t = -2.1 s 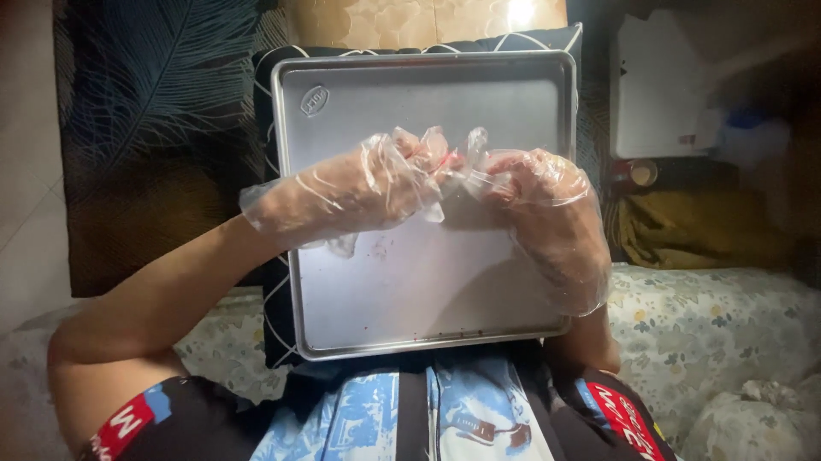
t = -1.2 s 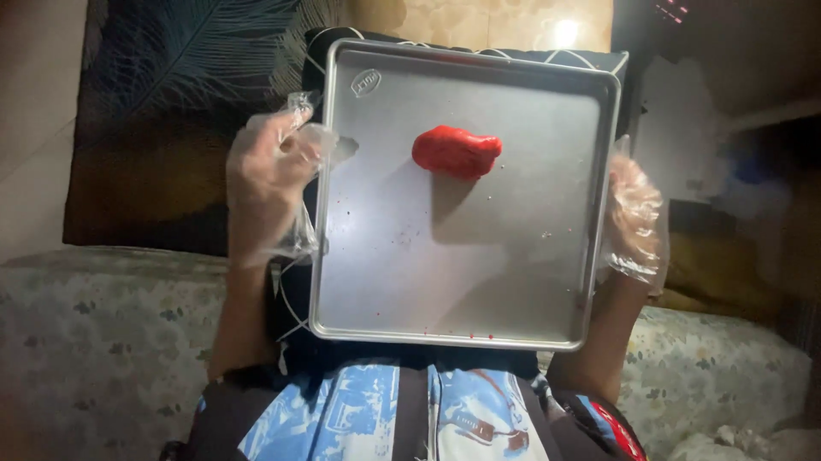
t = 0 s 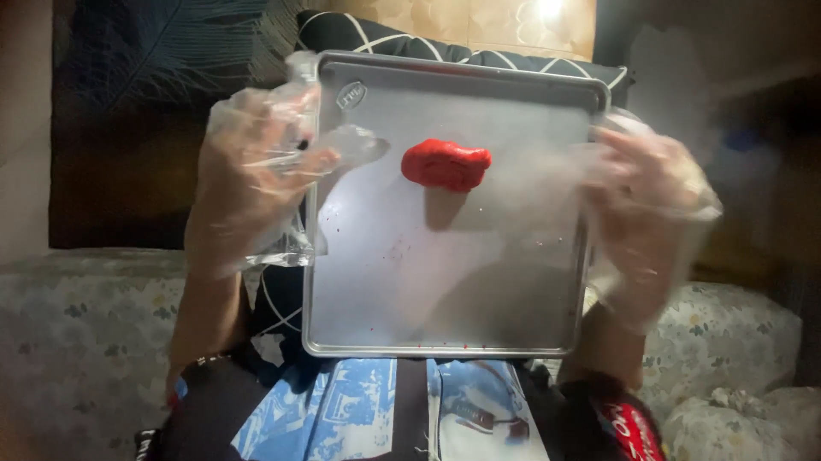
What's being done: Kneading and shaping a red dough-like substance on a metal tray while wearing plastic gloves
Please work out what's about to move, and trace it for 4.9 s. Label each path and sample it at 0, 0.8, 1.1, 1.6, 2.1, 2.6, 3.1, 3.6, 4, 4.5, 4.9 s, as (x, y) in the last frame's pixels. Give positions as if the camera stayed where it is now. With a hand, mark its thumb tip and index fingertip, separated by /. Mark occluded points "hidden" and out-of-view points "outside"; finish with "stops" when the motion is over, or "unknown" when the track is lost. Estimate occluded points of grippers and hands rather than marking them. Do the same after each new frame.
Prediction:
red dough lump: (445, 165) (448, 178) (484, 184) (460, 184) (461, 182) (443, 189) (473, 224) (444, 204) (457, 185) (442, 203) (451, 159)
left hand: (339, 154)/(311, 109) (393, 83)/(390, 62) (389, 85)/(382, 73) (392, 84)/(384, 72) (392, 85)/(383, 74) (393, 90)/(387, 75) (387, 88)/(376, 72) (392, 87)/(385, 69) (387, 89)/(381, 70) (382, 91)/(373, 75) (381, 95)/(367, 78)
right hand: (576, 168)/(600, 133) (420, 183)/(430, 173) (473, 213)/(480, 205) (450, 206)/(428, 169) (469, 196)/(448, 159) (448, 200)/(428, 178) (470, 250)/(448, 239) (448, 214)/(430, 191) (508, 225)/(449, 195) (430, 232)/(423, 194) (472, 203)/(452, 151)

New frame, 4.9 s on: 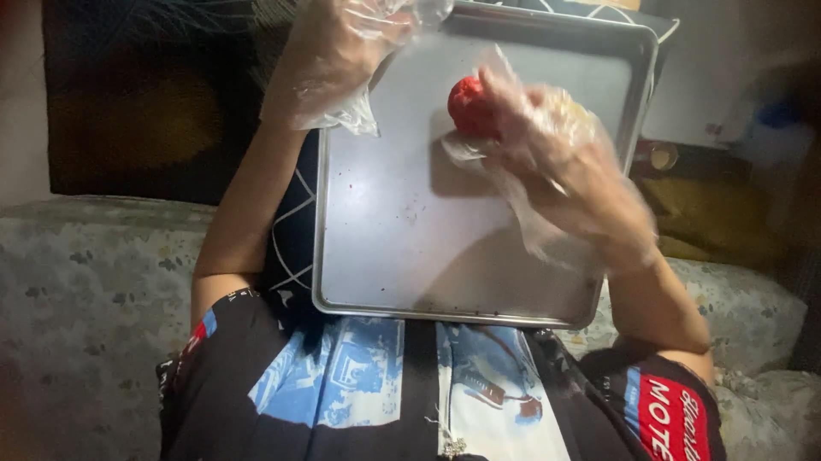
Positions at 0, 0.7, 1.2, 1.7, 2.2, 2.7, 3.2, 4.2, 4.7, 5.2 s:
red dough lump: (477, 108) (428, 152) (440, 146) (466, 163) (495, 183) (481, 165) (497, 177) (508, 171) (476, 193) (481, 147)
left hand: (401, 28)/(386, 7) (403, 26)/(396, 5) (402, 18)/outside (412, 18)/outside (408, 20)/outside (401, 24)/outside (389, 24)/outside (401, 24)/outside (401, 29)/outside (400, 23)/outside
right hand: (496, 158)/(481, 98) (433, 175)/(414, 144) (456, 194)/(401, 130) (453, 153)/(419, 127) (486, 222)/(472, 197) (480, 172)/(477, 149) (521, 209)/(497, 182) (612, 171)/(604, 119) (480, 206)/(457, 168) (523, 169)/(506, 123)

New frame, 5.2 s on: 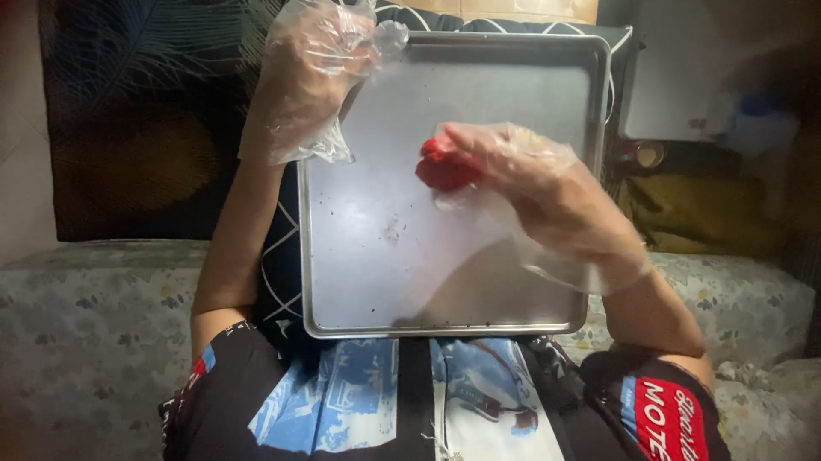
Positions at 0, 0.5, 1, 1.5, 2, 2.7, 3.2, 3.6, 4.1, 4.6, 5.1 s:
red dough lump: (449, 165) (464, 167) (477, 159) (436, 153) (467, 164) (454, 176) (445, 184) (428, 206) (451, 154) (446, 144) (450, 201)
left hand: (366, 57)/(342, 21) (475, 203)/(462, 135) (465, 172)/(466, 146) (450, 37)/outside (484, 108)/outside (405, 71)/(390, 91) (411, 75)/(384, 78) (396, 101)/(394, 75) (393, 97)/(386, 58) (413, 93)/(405, 73) (417, 68)/(396, 77)
right hand: (493, 182)/(471, 141) (528, 153)/(532, 111) (522, 159)/(522, 119) (426, 214)/(480, 108) (448, 230)/(412, 204) (409, 185)/(418, 169) (438, 237)/(428, 196) (409, 236)/(396, 195) (474, 197)/(412, 205) (441, 195)/(406, 157) (439, 228)/(410, 169)

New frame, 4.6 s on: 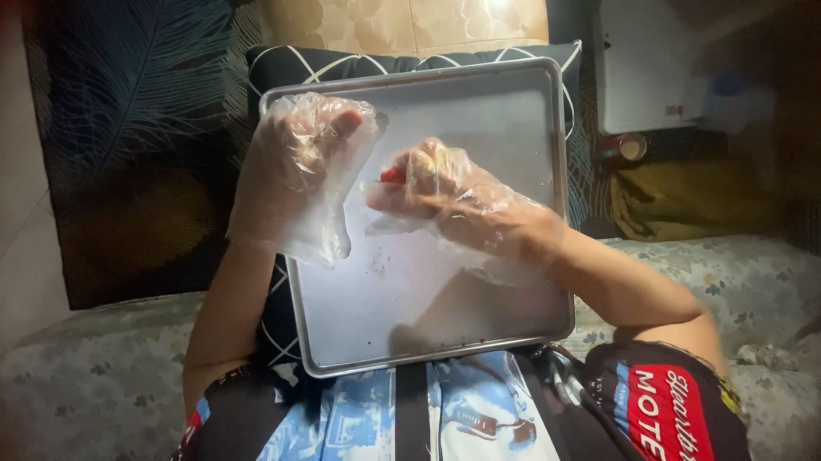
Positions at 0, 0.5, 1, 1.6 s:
red dough lump: (402, 175) (414, 228) (403, 227) (419, 244)
left hand: (365, 132)/(358, 114) (364, 110)/(350, 119) (360, 123)/(358, 120) (351, 135)/(358, 116)
right hand: (406, 222)/(365, 192) (411, 254)/(369, 203) (415, 244)/(386, 222) (430, 281)/(409, 273)

